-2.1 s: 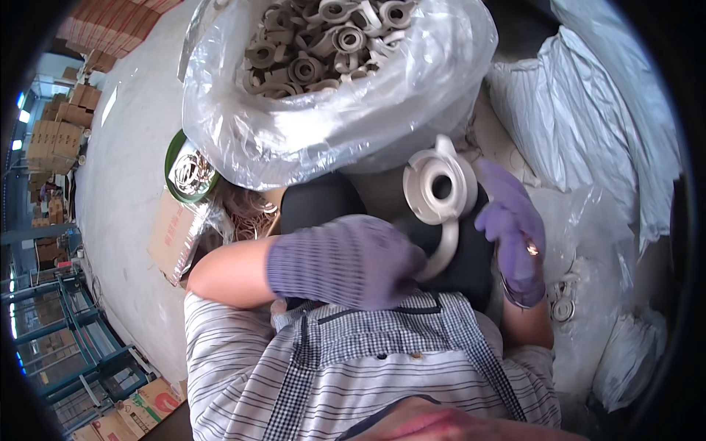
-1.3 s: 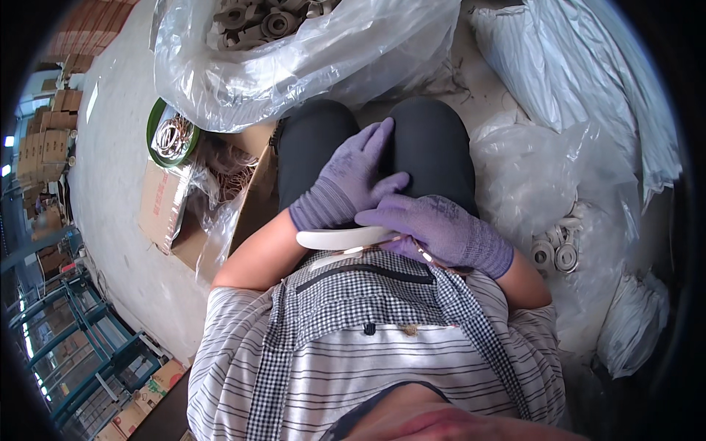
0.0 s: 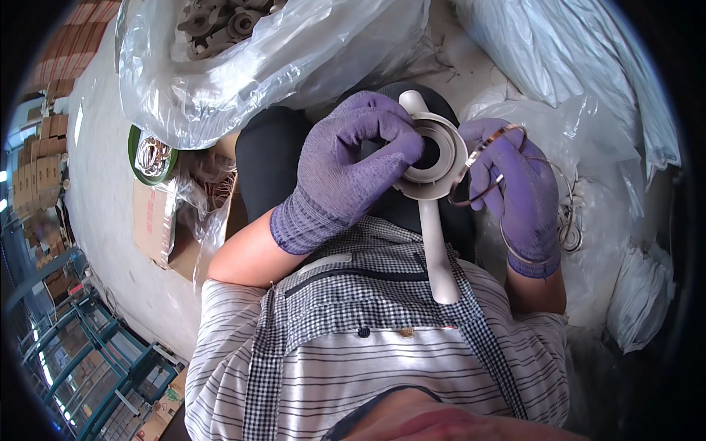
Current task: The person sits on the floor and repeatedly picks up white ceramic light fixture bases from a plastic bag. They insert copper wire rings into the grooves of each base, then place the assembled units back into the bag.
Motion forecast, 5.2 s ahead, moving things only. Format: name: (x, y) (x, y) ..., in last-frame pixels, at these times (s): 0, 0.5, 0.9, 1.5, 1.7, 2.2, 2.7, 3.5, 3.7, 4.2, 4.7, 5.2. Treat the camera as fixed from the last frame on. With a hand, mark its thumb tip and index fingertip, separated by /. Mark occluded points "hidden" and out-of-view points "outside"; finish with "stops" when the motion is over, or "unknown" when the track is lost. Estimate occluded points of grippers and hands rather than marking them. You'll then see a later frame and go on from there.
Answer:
white round base with curved handle: (428, 158) (439, 155) (436, 160) (436, 160) (436, 160) (436, 160) (436, 160) (436, 160) (436, 160) (436, 160) (436, 160) (447, 151)
thin copper ring: (488, 165) (464, 144) (460, 158) (459, 170) (457, 170) (453, 170) (453, 170) (466, 155) (452, 155) (462, 170) (447, 180) (448, 159)
thin copper ring: (537, 209) (537, 212) (534, 231) (537, 242) (535, 243) (535, 247) (534, 245) (533, 249) (517, 254) (513, 261) (513, 260) (495, 210)
left hand: (403, 149)/(409, 150) (438, 202)/(442, 108) (423, 159)/(420, 100) (404, 157)/(412, 121) (405, 154)/(412, 119) (402, 161)/(404, 118) (401, 162)/(404, 117) (396, 161)/(421, 131) (414, 179)/(428, 143) (404, 178)/(423, 130) (404, 171)/(413, 122) (419, 125)/(422, 94)
right hand: (491, 130)/(463, 134) (496, 143)/(478, 123) (508, 151)/(477, 131) (507, 170)/(478, 145) (504, 178)/(482, 153) (511, 180)/(488, 155) (525, 162)/(487, 159) (540, 166)/(500, 156) (509, 176)/(475, 172) (493, 221)/(478, 223) (494, 214)/(473, 220) (477, 164)/(490, 131)

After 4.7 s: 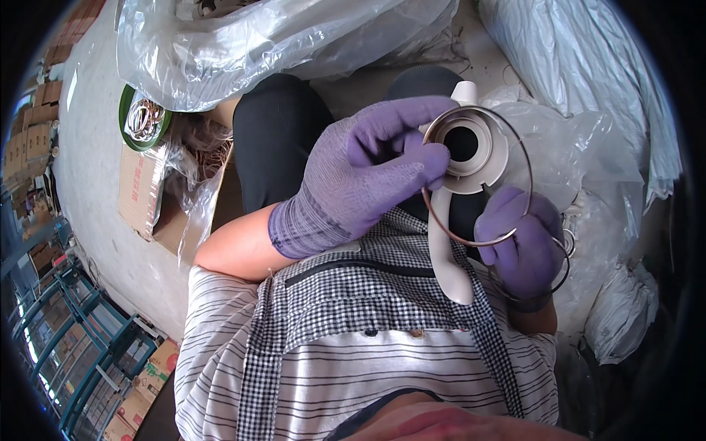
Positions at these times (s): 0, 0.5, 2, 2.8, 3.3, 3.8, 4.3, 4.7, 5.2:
white round base with curved handle: (468, 152) (475, 144) (451, 156) (451, 158) (450, 160) (447, 156) (461, 155) (469, 141) (451, 239)
thin copper ring: (477, 175) (476, 152) (447, 170) (450, 161) (449, 164) (446, 156) (461, 153) (470, 138) (463, 234)
thin copper ring: (529, 265) (511, 211) (491, 206) (499, 215) (491, 210) (488, 205) (491, 192) (495, 183) (475, 295)
left hand: (439, 160)/(448, 109) (449, 112)/(456, 81) (430, 126)/(449, 99) (432, 122)/(456, 105) (415, 218)/(461, 113) (413, 202)/(450, 102) (438, 177)/(472, 101) (447, 170)/(466, 85) (438, 226)/(442, 211)
right hand: (515, 216)/(494, 219) (498, 162)/(516, 131) (492, 170)/(492, 137) (488, 171)/(488, 138) (444, 228)/(481, 141) (441, 213)/(477, 134) (452, 195)/(484, 125) (460, 176)/(495, 112) (444, 254)/(505, 209)

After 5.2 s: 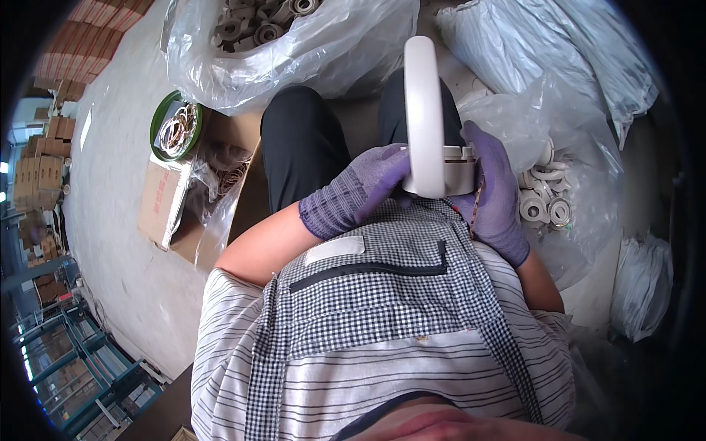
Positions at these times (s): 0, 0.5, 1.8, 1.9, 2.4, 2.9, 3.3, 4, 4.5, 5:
white round base with curved handle: (438, 165) (481, 144) hidden hidden hidden hidden hidden hidden hidden hidden
white round base with curved handle: hidden hidden hidden outside outside (407, 17) (412, 89) (409, 71) (419, 73) (419, 73)
thin copper ring: (447, 161) (480, 139) hidden hidden hidden hidden hidden hidden hidden hidden
thin copper ring: (475, 209) hidden hidden hidden hidden (447, 87) (434, 113) (444, 93) (435, 90) (430, 84)
left hand: (424, 154)/(429, 161) (445, 177)/(447, 116) outside outside outside (334, 84)/(337, 86) (414, 133)/(393, 58) (397, 101)/(415, 77) (410, 82)/(430, 86) (394, 65)/(423, 79)
right hand: (437, 184)/(466, 122) (460, 132)/(502, 107) (469, 116)/(461, 114) (465, 114)/(460, 114) (470, 114)/(462, 113) (433, 53)/(458, 17) (420, 83)/(423, 63) (455, 58)/(441, 59) (459, 61)/(444, 52) (471, 81)/(463, 67)

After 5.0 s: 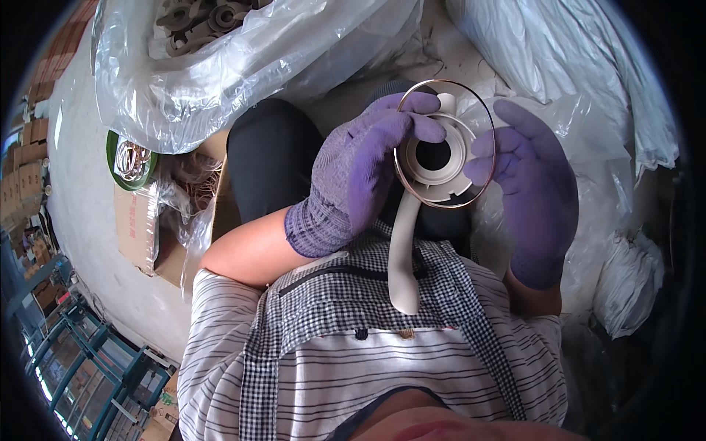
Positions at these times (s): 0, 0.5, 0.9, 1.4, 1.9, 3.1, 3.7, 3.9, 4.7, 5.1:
white round base with curved handle: (436, 160) (436, 160) (436, 160) (435, 157) (424, 154) (436, 155) (436, 153) (439, 150) stops
thin copper ring: (445, 144) (466, 131) (450, 181) (439, 158) (425, 155) (434, 151) (436, 152) (439, 150) (450, 153) (447, 151)
left hand: (395, 121)/(436, 138) (434, 174)/(417, 95) (402, 147)/(412, 132) (408, 128)/(401, 122) (390, 121)/(394, 107) (395, 115)/(405, 105) (392, 129)/(403, 110) (393, 132)/(405, 108) (402, 138)/(415, 104) (398, 142)/(407, 106)
right hand: (505, 148)/(493, 107) (503, 152)/(506, 117) (505, 152)/(517, 125) (470, 148)/(470, 127) (465, 140)/(459, 122) (469, 137)/(464, 122) (475, 146)/(468, 119) (482, 146)/(471, 116) (507, 168)/(495, 118) (495, 150)/(479, 111)

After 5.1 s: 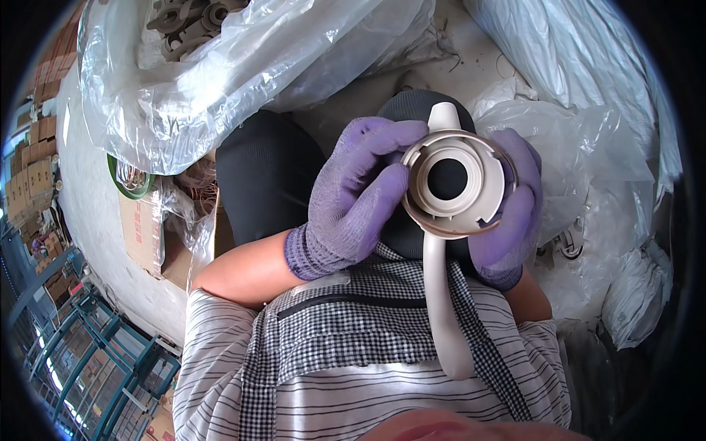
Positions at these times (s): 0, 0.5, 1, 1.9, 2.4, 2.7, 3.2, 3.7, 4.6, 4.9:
white round base with curved handle: (453, 185) (458, 190) (454, 189) (454, 190) (447, 190) (444, 189) (448, 170) (427, 188) (437, 258) (408, 226)
thin copper ring: (459, 183) (451, 183) (453, 184) (454, 183) (445, 183) (444, 183) (450, 169) (434, 201) (453, 287) (427, 245)
left hand: (401, 173)/(414, 127) (424, 193)/(427, 132) (416, 162)/(417, 131) (413, 159)/(434, 128) (404, 165)/(422, 130) (428, 254)/(443, 125) (431, 217)/(452, 111) (402, 169)/(418, 123) (413, 296)/(380, 224) (395, 267)/(333, 191)
right hand: (515, 184)/(500, 131) (508, 164)/(485, 131) (466, 208)/(502, 119) (462, 207)/(489, 126) (456, 230)/(484, 148) (446, 245)/(485, 143) (443, 219)/(482, 123) (427, 256)/(460, 167) (444, 292)/(509, 310) (454, 269)/(508, 284)

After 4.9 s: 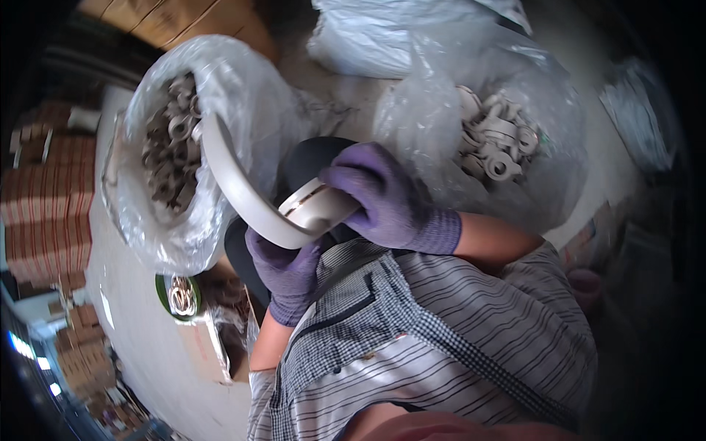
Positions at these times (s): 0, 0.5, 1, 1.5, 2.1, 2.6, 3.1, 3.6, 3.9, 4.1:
white round base with curved handle: (314, 207) (488, 118) (497, 105) hidden hidden hidden hidden hidden hidden hidden
thin copper ring: (308, 200) (488, 120) hidden hidden hidden hidden hidden hidden hidden hidden
clear plastic bag of assembled bases: (485, 132) (485, 132) (487, 142) (490, 141) (479, 143) (468, 112) (408, 119) stops
left hand: (321, 231)/(262, 210) (364, 232)/(348, 196) (437, 133)/(387, 102) (420, 152)/(426, 137) (383, 139)/(365, 132) (409, 128)/(396, 119) (232, 261)/(221, 258) (279, 284)/(276, 293) (272, 296)/(264, 300) (268, 308)/(261, 311)
right hand: (340, 203)/(325, 171) (495, 120)/(502, 113) (568, 187)/(588, 203) (543, 176)/(543, 174) (598, 173)/(608, 174) (450, 83)/(448, 75) (480, 58)/(481, 52) (345, 167)/(332, 154) (338, 162)/(327, 151) (338, 161)/(326, 152)

